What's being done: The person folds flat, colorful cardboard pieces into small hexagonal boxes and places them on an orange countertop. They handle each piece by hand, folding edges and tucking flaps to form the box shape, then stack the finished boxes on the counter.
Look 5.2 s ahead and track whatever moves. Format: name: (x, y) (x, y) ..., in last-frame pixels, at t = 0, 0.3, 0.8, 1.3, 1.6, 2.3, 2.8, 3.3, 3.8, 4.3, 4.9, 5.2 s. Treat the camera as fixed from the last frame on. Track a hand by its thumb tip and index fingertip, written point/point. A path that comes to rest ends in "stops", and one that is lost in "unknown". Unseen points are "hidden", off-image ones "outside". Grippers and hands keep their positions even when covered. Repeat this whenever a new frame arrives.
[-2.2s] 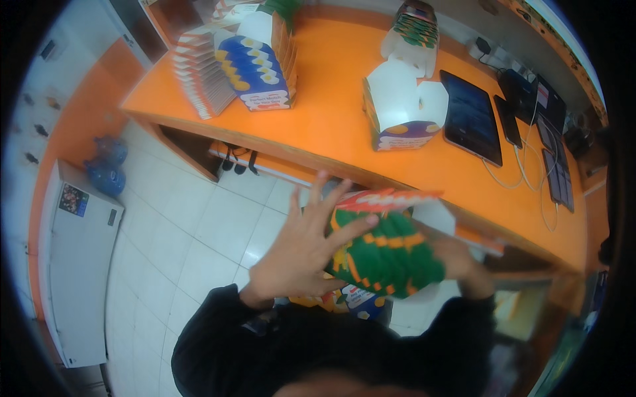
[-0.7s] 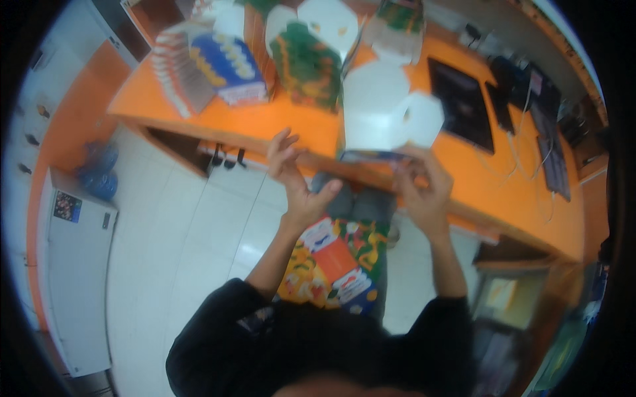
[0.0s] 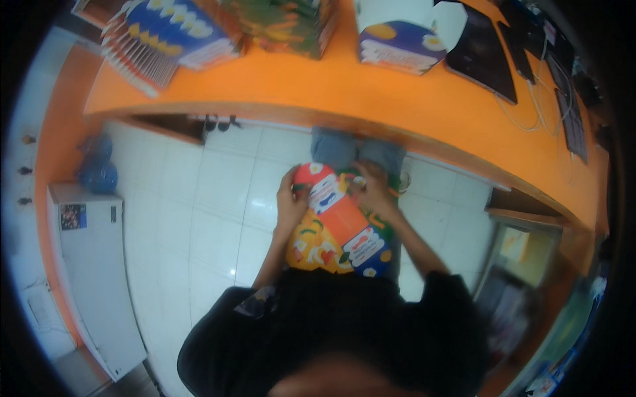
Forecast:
colorful foldable cardboard box: (341, 220) (340, 220) (343, 221) (340, 223) (339, 224) (329, 235) (340, 232) (347, 214) (338, 191) (333, 189) (325, 191) (329, 187)
left hand: (309, 184)/(298, 167) (310, 184)/(301, 167) (324, 176)/(318, 163) (333, 186)/(329, 173) (340, 193)/(333, 181) (338, 214)/(342, 203) (348, 195)/(335, 176) (326, 213)/(350, 185) (334, 222)/(329, 184) (344, 222)/(345, 204) (333, 234)/(345, 207) (324, 236)/(337, 209)
right hand: (343, 181)/(347, 162) (348, 188)/(352, 170) (354, 187)/(357, 169) (350, 195)/(351, 172) (361, 185)/(358, 165) (353, 215)/(358, 179) (366, 207)/(360, 193) (390, 189)/(385, 177) (371, 214)/(381, 204) (364, 208)/(376, 207) (363, 229)/(385, 159) (349, 236)/(361, 165)

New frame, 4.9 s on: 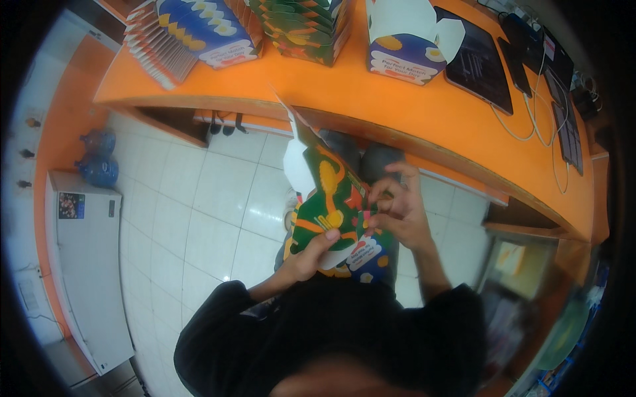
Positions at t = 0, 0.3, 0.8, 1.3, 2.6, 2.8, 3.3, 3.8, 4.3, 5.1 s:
colorful foldable cardboard box: (328, 194) (332, 189) (332, 228) (320, 240) (338, 233) (337, 231) (337, 226) (328, 229) (351, 214) (338, 230)
left hand: (335, 233)/(346, 209) (327, 235)/(339, 211) (319, 257)/(330, 232) (318, 253)/(327, 228) (330, 207)/(342, 194) (331, 203)/(342, 191) (337, 206)/(338, 193) (262, 177)/(337, 171) (342, 246)/(354, 207) (339, 239)/(347, 219)
right hand: (364, 230)/(388, 163) (351, 236)/(364, 169) (348, 230)/(363, 160) (350, 223)/(342, 188) (374, 209)/(366, 203) (375, 206)/(365, 202) (382, 195)/(368, 157) (363, 224)/(355, 193) (367, 217)/(374, 162) (359, 225)/(352, 202)

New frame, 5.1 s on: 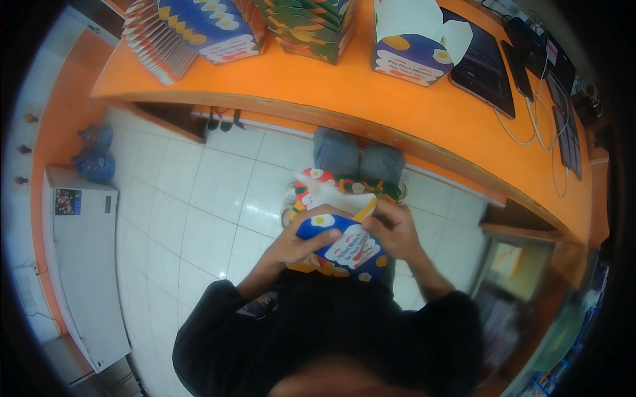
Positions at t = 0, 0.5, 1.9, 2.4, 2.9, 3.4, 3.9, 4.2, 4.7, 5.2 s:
colorful foldable cardboard box: (338, 230) (336, 201) (331, 201) (322, 201) (319, 212) (325, 196) (344, 208) (355, 195) (351, 213) (345, 218)
left hand: (340, 239)/(348, 219) (306, 197)/(322, 174) (331, 222)/(336, 195) (313, 228)/(325, 191) (326, 254)/(334, 214) (323, 232)/(330, 203) (333, 238)/(339, 197) (338, 235)/(345, 192) (348, 219)/(353, 187) (342, 203)/(333, 178)
right hand: (359, 225)/(353, 202) (366, 217)/(360, 212) (353, 213)/(377, 165) (364, 216)/(357, 176) (359, 223)/(353, 183) (350, 223)/(357, 168) (484, 62)/(490, 59) (457, 144)/(453, 117) (358, 206)/(358, 169) (361, 201)/(360, 190)

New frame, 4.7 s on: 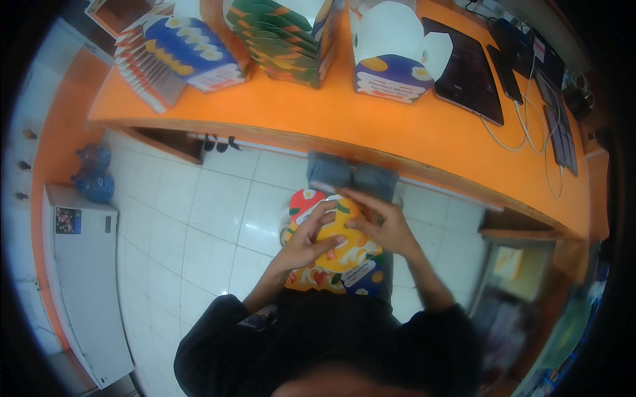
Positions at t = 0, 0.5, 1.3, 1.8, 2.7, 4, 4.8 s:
colorful foldable cardboard box: (343, 233) (338, 237) (343, 250) (338, 249) (335, 257) (354, 228) (386, 92)
left hand: (340, 239)/(344, 207) (334, 223)/(324, 199) (339, 229)/(328, 199) (338, 224)/(323, 202) (340, 239)/(333, 208) (340, 277)/(308, 195) (322, 216)/(318, 198)
right hand: (349, 225)/(347, 190) (352, 220)/(352, 209) (362, 227)/(356, 226) (355, 221)/(353, 197) (351, 246)/(339, 221) (350, 278)/(401, 207) (389, 146)/(444, 96)

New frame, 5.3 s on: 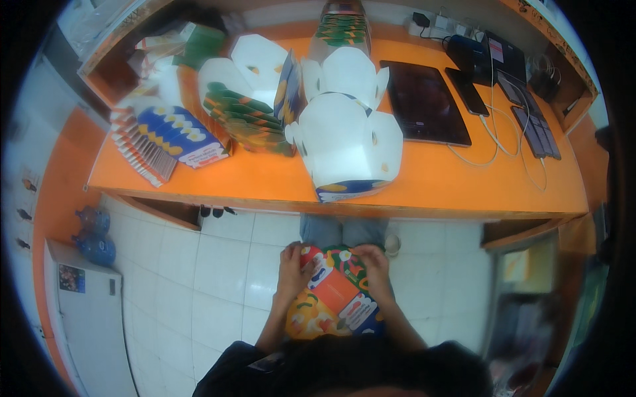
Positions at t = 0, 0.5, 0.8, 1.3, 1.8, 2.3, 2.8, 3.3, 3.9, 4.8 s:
colorful foldable cardboard box: (335, 292) (336, 293) (335, 292) (335, 294) (337, 293) (339, 293) (321, 299) (331, 295) (332, 275) (302, 256)
left hand: (313, 260)/(306, 247) (306, 256)/(300, 246) (308, 255)/(302, 245) (296, 248)/(297, 247) (301, 256)/(298, 245) (326, 277)/(322, 265) (315, 288)/(315, 274) (318, 267)/(290, 238) (333, 262)/(337, 251) (321, 279)/(322, 270)
right hand: (361, 253)/(358, 249) (354, 261)/(356, 244) (355, 265)/(358, 244) (369, 260)/(362, 241) (384, 251)/(382, 239) (379, 238)/(376, 226) (326, 291)/(318, 264) (338, 256)/(336, 247) (353, 235)/(352, 226) (331, 270)/(342, 268)

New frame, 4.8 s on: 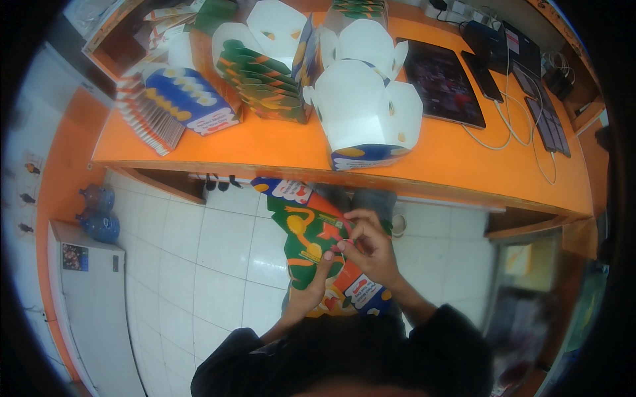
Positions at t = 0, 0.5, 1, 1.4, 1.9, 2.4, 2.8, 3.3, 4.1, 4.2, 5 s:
colorful foldable cardboard box: (310, 228) (311, 237) (315, 246) (317, 253) (318, 269) (333, 267) (339, 272) (334, 275) (342, 256) (342, 256) (336, 256)
left hand: (329, 254)/(330, 244) (329, 253)/(321, 242) (321, 260)/(317, 236) (330, 272)/(326, 242) (318, 280)/(323, 252) (324, 255)/(331, 243) (331, 252)/(342, 241) (328, 245)/(342, 238) (334, 240)/(343, 232) (336, 242)/(343, 231) (341, 259)/(340, 226)
right hand: (339, 244)/(351, 242) (341, 250)/(347, 246) (345, 268)/(338, 241) (334, 271)/(332, 211) (341, 257)/(332, 227) (358, 242)/(355, 227) (368, 253)/(360, 249) (363, 253)/(357, 250) (364, 222)/(358, 213) (362, 224)/(357, 212) (368, 234)/(355, 220)

